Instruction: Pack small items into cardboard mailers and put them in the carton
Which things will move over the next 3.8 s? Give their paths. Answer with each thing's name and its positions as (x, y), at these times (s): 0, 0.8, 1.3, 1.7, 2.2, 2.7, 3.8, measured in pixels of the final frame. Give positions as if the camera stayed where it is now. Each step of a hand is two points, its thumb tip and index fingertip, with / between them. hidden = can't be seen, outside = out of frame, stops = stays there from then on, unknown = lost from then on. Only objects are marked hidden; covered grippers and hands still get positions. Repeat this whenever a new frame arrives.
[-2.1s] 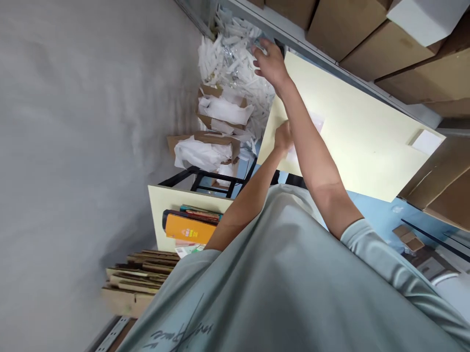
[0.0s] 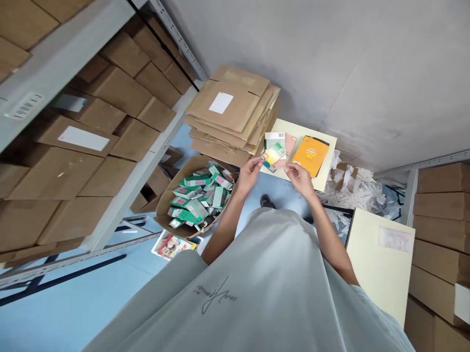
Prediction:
small brown cardboard mailer box: hidden hidden hidden hidden (208, 118) (208, 118) (197, 127)
bunch of flattened cardboard boxes with white label: (229, 102) (229, 101) (230, 110) (229, 104) (229, 77) (232, 94) (230, 95)
left hand: (264, 162)/(262, 159) (229, 130)/(223, 132) (219, 129)/(219, 133) (220, 121)/(218, 124) (214, 137)/(208, 136) (215, 128)/(213, 125) (218, 124)/(214, 127)
right hand: (284, 169)/(284, 167) (232, 127)/(238, 132) (239, 135)/(240, 140) (234, 135)/(236, 121) (242, 107)/(239, 94) (237, 127)/(239, 115) (238, 124)/(236, 116)

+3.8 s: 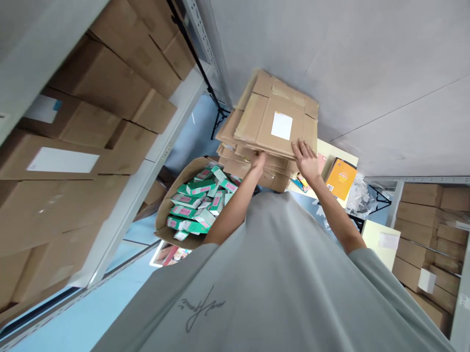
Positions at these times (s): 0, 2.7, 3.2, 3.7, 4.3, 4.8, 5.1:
small brown cardboard mailer box: (246, 152) hidden hidden (396, 241) (405, 293) (410, 293) (420, 302)
bunch of flattened cardboard boxes with white label: (279, 115) (288, 99) (330, 155) stops
right hand: (297, 156)/(291, 145) (305, 148)/(305, 134) (311, 169)/(300, 158) (400, 267)/(391, 260) (396, 302)/(386, 298) (405, 306)/(399, 308) (411, 322)/(407, 319)

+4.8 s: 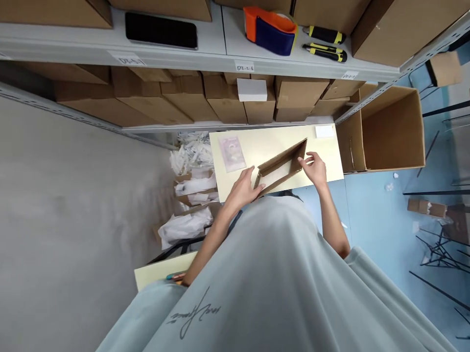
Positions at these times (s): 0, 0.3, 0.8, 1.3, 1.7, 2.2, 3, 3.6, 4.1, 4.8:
small brown cardboard mailer box: (281, 167) (290, 153) (304, 133) (301, 136) (293, 141) (292, 139) (291, 146) (298, 140) stops
orange and blue tape dispenser: (271, 31) (271, 31) (271, 31) (271, 31) (271, 31) (271, 31) (271, 31) (272, 22) (283, 71) (298, 137)
left hand: (262, 182)/(257, 170) (255, 168)/(254, 169) (260, 154)/(255, 147) (282, 161)/(268, 147) (270, 148)/(266, 146) (276, 141)/(274, 139) (270, 151)/(268, 150) (266, 80)/(271, 72) (269, 69)/(268, 59) (292, 155)/(289, 154)
right hand: (299, 158)/(304, 156) (314, 153)/(313, 150) (308, 126)/(308, 123) (306, 127)/(301, 138) (303, 142)/(303, 143) (306, 140)/(305, 141) (294, 146)/(297, 146) (279, 57)/(279, 44) unknown

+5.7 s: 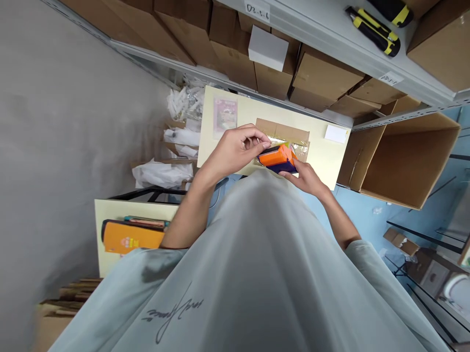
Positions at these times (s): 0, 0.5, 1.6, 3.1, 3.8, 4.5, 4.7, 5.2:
small brown cardboard mailer box: (283, 138) (283, 138) (283, 138) (284, 145) (273, 148) (269, 150) (269, 150) (276, 148)
orange and blue tape dispenser: (279, 159) (282, 165) (294, 144) hidden (325, 149) outside outside outside
left hand: (271, 145)/(265, 143) (264, 147)/(261, 151) (247, 135)/(245, 137) (257, 140)/(255, 133) (248, 143)/(244, 136) (318, 26)/outside (282, 79)/(288, 53) (265, 144)/(251, 133)
right hand: (277, 173)/(278, 166) (288, 177)/(294, 178) (292, 153)/(306, 159) unknown

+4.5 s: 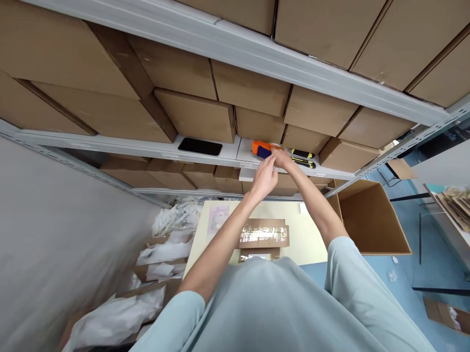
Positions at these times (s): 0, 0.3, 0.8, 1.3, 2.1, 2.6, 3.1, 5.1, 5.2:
small brown cardboard mailer box: (263, 236) (263, 236) (267, 232) (268, 234) (270, 221) (268, 226) stops
left hand: (275, 170)/(278, 156) (264, 190)/(264, 179) (258, 232)/(246, 226) (248, 228)/(247, 232) (247, 246)/(248, 240) (245, 224)/(246, 220) unknown
right hand: (272, 159)/(271, 155) (273, 156)/(273, 147) (280, 234)/(286, 227) (287, 227)/(284, 224) (292, 240)/(290, 240) (289, 220)/(288, 223) (296, 233)/(294, 233) (253, 238)/(254, 236) (257, 239)/(258, 237)

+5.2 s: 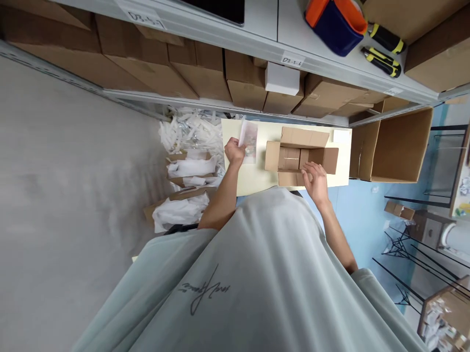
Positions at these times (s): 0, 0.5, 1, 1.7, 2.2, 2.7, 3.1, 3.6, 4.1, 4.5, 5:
pink card pack in translucent sleeve: (248, 140) (324, 153) (313, 159) (321, 161) (315, 161) (315, 161) (315, 161) (315, 161) (315, 161) hidden hidden
small brown cardboard mailer box: (301, 157) (293, 159) (293, 159) (293, 159) (303, 160) (313, 170) (296, 160) (291, 154) (289, 147) (290, 157) (287, 157)
left hand: (246, 145)/(240, 145) (302, 147)/(304, 146) (293, 159)/(298, 154) (291, 156)/(291, 146) (295, 152)/(294, 140) (314, 158)/(312, 148) (286, 160)/(283, 147) (286, 185)/(282, 171) (285, 152)/(272, 125) (285, 158)/(282, 149) (276, 158)/(277, 153)
right hand: (304, 170)/(300, 167) (326, 152)/(312, 141) (314, 159)/(306, 157) (322, 160)/(316, 152) (333, 175)/(334, 166) (338, 187)/(340, 178) (327, 167)/(323, 157) (310, 180)/(305, 166) (304, 147)/(319, 121) (312, 154)/(312, 152) (311, 158)/(308, 155)

